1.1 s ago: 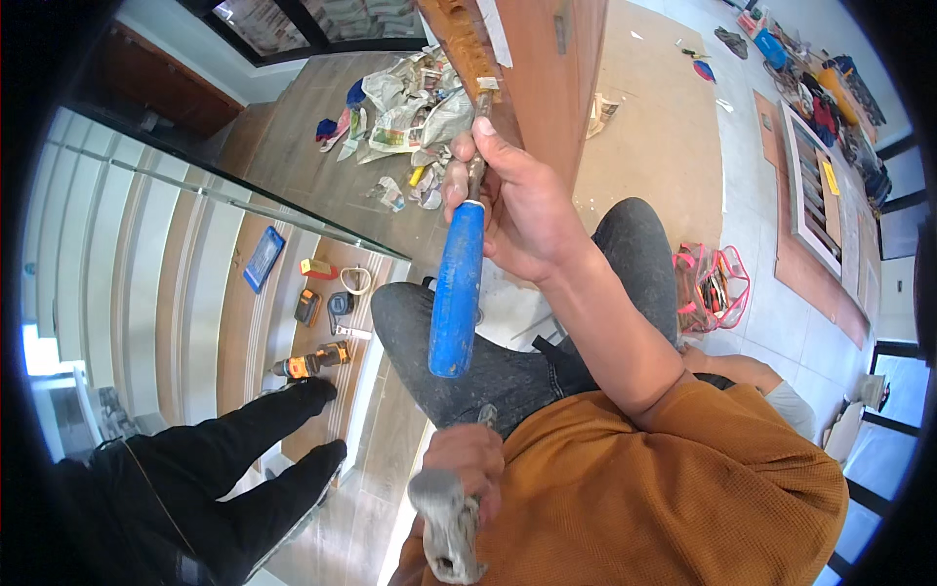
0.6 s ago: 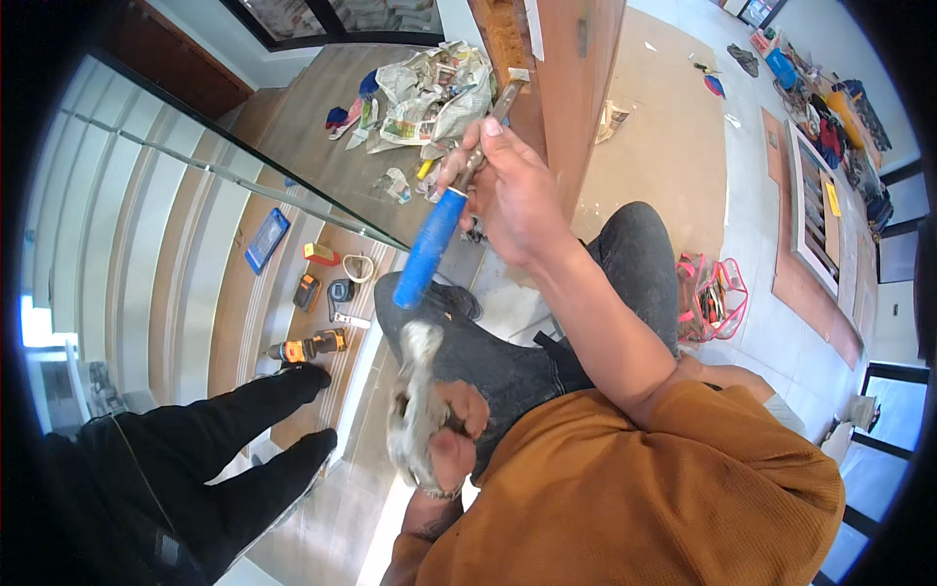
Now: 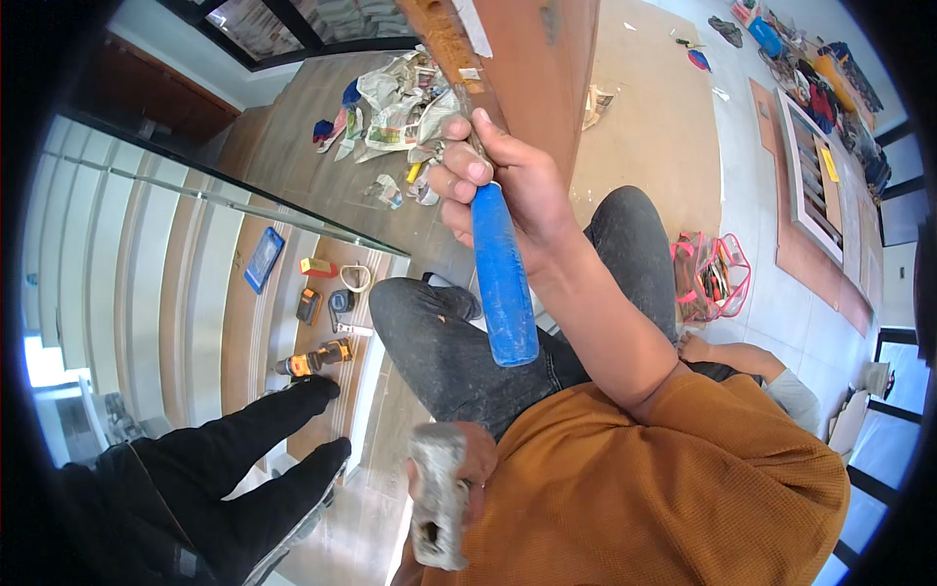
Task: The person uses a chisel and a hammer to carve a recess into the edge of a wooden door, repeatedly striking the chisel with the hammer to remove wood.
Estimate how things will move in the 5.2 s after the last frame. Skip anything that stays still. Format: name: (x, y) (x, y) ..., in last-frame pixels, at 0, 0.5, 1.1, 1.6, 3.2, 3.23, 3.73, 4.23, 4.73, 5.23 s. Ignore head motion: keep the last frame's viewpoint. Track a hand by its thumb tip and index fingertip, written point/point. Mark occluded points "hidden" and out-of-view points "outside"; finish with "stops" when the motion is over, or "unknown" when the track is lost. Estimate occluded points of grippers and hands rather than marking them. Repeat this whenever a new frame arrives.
blue-handled chisel: (490, 217) (460, 221) (450, 223) (437, 223) (465, 245) (461, 242) (428, 229) (413, 216) (428, 227) (416, 220)
metal claw hammer: (441, 492) (480, 493) (479, 523) (445, 457) (436, 383) (435, 385) (419, 489) (402, 433) (399, 455) (420, 446)
left hand: (469, 508)/(472, 472) (504, 454)/(493, 457) (512, 456)/(484, 424) (483, 439)/(472, 420) (437, 400)/(437, 379) (435, 400)/(437, 380) (435, 464)/(438, 446) (444, 463)/(439, 432) (435, 482)/(437, 431) (468, 463)/(458, 424)
right hand: (487, 111)/(458, 130) (466, 115)/(447, 130) (462, 114)/(442, 136) (461, 113)/(435, 132) (483, 126)/(462, 168) (480, 124)/(459, 166) (463, 117)/(432, 147) (459, 111)/(428, 137) (461, 116)/(433, 148) (459, 111)/(428, 139)

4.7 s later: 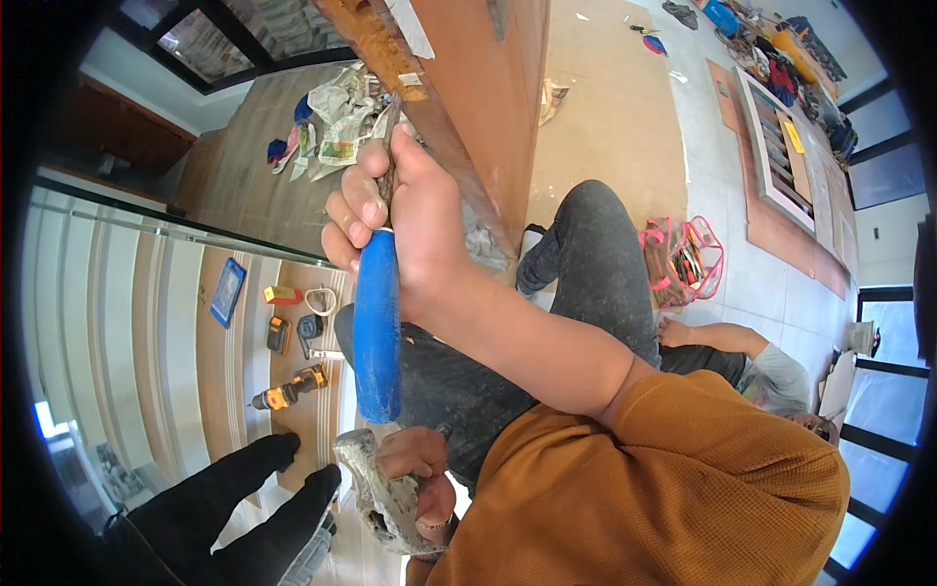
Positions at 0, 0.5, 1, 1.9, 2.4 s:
blue-handled chisel: (381, 256) (367, 249) (388, 272) (395, 280) (408, 249)
metal claw hammer: (384, 495) (404, 483) (377, 501) (406, 508) (427, 508)
left hand: (425, 521)/(420, 464) (456, 497)/(441, 454) (419, 527)/(419, 472) (453, 533)/(442, 475) (467, 521)/(452, 475)
right hand: (407, 127)/(377, 168) (404, 122)/(371, 158) (409, 139)/(379, 185) (404, 137)/(379, 187) (415, 117)/(389, 159)

